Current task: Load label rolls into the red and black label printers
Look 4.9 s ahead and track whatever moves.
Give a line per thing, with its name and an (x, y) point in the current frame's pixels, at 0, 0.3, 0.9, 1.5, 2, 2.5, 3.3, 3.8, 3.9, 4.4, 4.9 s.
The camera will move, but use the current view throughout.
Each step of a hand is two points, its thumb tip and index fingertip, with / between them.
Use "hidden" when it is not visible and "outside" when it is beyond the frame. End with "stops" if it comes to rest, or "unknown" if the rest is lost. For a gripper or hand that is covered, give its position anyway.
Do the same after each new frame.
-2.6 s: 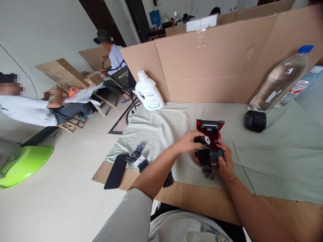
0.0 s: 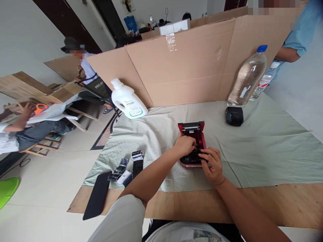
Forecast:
red and black label printer: (192, 145) (192, 145) (193, 148) (193, 149) (193, 148) (192, 149) (146, 117) stops
small black label printer: (234, 116) (234, 116) (234, 116) (234, 116) (234, 116) (234, 116) (234, 116) (234, 116) (234, 116) (232, 115) (189, 154)
left hand: (195, 146)/(194, 147) (182, 131)/(182, 127) (182, 159)/(185, 146) (183, 160)/(185, 150) (180, 155)/(177, 144) (177, 150)/(178, 139) (138, 114)/(142, 114) unknown
right hand: (204, 159)/(198, 156) (203, 160)/(198, 157) (193, 164)/(201, 151) (192, 164)/(200, 149) (209, 158)/(210, 141) (211, 161)/(205, 141) (191, 165)/(188, 153) (197, 153)/(196, 146) (207, 136)/(209, 130) (224, 121)/(234, 113) (188, 165)/(191, 150)

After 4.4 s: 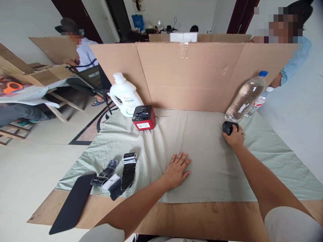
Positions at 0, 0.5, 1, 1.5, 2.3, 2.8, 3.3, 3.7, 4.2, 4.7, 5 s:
small black label printer: (230, 128) (188, 162) (188, 165) (188, 164) (189, 164) (189, 165) (188, 163) stops
black label roll: hidden hidden hidden hidden hidden hidden (188, 160) (190, 160) (190, 160) (170, 179) (141, 183)
left hand: (190, 172)/(192, 161) (180, 164)/(183, 159) (178, 159)/(179, 150) (180, 161)/(183, 148) (179, 163)/(182, 148) (184, 164)/(182, 148) (180, 150)/(179, 152) (190, 159)/(188, 156) (190, 159)/(188, 155) (172, 169)/(173, 164) (144, 169)/(145, 166)
right hand: (222, 132)/(232, 126) (185, 173)/(190, 158) (192, 164)/(194, 162) (191, 165)/(197, 152) (196, 162)/(196, 155) (196, 160)/(196, 156) stops

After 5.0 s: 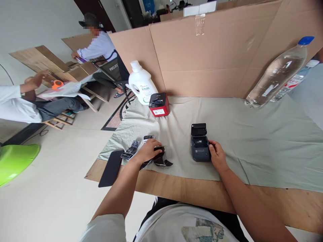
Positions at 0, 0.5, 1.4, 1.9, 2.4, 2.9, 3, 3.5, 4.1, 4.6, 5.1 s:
black label roll with white streaks: (148, 140) (149, 141) (209, 148) (206, 148) (207, 149) hidden hidden hidden hidden hidden hidden
left hand: (161, 149)/(162, 146) (147, 137)/(150, 130) (200, 143)/(203, 138) (200, 143)/(203, 138) (202, 140)/(204, 140) (191, 136)/(193, 130) (193, 138)/(193, 135) (195, 142)/(200, 140) (201, 153)/(203, 146) (201, 156)/(202, 146) (201, 156)/(202, 146)
right hand: (211, 144)/(208, 141) (210, 145)/(208, 141) (211, 145)/(208, 140) (211, 144)/(207, 141) (211, 144)/(208, 141) (212, 144)/(209, 140) (212, 144)/(209, 139) (212, 147)/(206, 143) (210, 150)/(205, 145) (206, 156)/(204, 145) (206, 156)/(204, 145)

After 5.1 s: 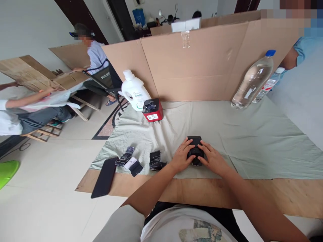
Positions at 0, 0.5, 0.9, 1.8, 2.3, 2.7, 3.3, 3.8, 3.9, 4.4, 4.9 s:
red and black label printer: (153, 110) (153, 110) (153, 110) (150, 109) (171, 117) (195, 135) (194, 134) (195, 134) stops
small black label printer: (195, 149) (193, 147) (231, 117) (240, 119) stops
left hand: (195, 156)/(195, 147) (180, 152)/(182, 148) (191, 162)/(195, 156) unknown
right hand: (199, 156)/(197, 146) (186, 159)/(197, 141) (226, 124)/(238, 115) (157, 120)/(159, 109) (182, 132)/(180, 117) (209, 156)/(209, 141) (200, 141)/(201, 143) (200, 142)/(207, 131) (200, 142)/(208, 130) (211, 141)/(203, 134) (209, 140)/(202, 135)

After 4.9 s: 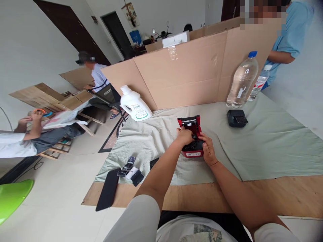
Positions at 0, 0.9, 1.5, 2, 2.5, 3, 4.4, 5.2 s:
black label roll: (193, 140) (137, 156) (140, 141) stops
black label roll: (154, 163) (154, 163) (154, 163) (154, 163) (154, 163) (174, 151) hidden hidden
purplish black label roll: (127, 167) (127, 167) (139, 148) (170, 150) (140, 166) (149, 167) stops
left hand: (197, 140)/(192, 137) (136, 157)/(135, 152) (135, 149)/(137, 144) (167, 143)/(171, 138) (145, 165)/(148, 161) (173, 148)/(179, 144) (183, 146)/(187, 138) (185, 147)/(184, 140)
right hand: (204, 143)/(198, 138) (204, 144)/(198, 138) (203, 143)/(198, 138) (203, 143)/(199, 137) (202, 143)/(199, 138) (196, 146)/(200, 135) (193, 151)/(196, 140) (191, 152)/(196, 138)

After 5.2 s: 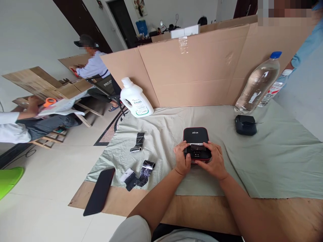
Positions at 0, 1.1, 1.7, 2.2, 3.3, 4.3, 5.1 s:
red and black label printer: (196, 145) (192, 137) (150, 117) stops
small black label printer: (245, 125) (245, 125) (245, 125) (245, 125) (196, 152) stops
left hand: (189, 154)/(189, 145) (181, 139)/(184, 135) (143, 113)/(146, 117) (158, 121)/(156, 117) (188, 150)/(191, 146) (189, 152)/(191, 140) (194, 151)/(190, 141)
right hand: (195, 160)/(203, 145) (202, 160)/(208, 140) (196, 158)/(198, 144) (208, 140)/(209, 135) (190, 161)/(201, 145) (196, 156)/(204, 143) (204, 148)/(204, 147)

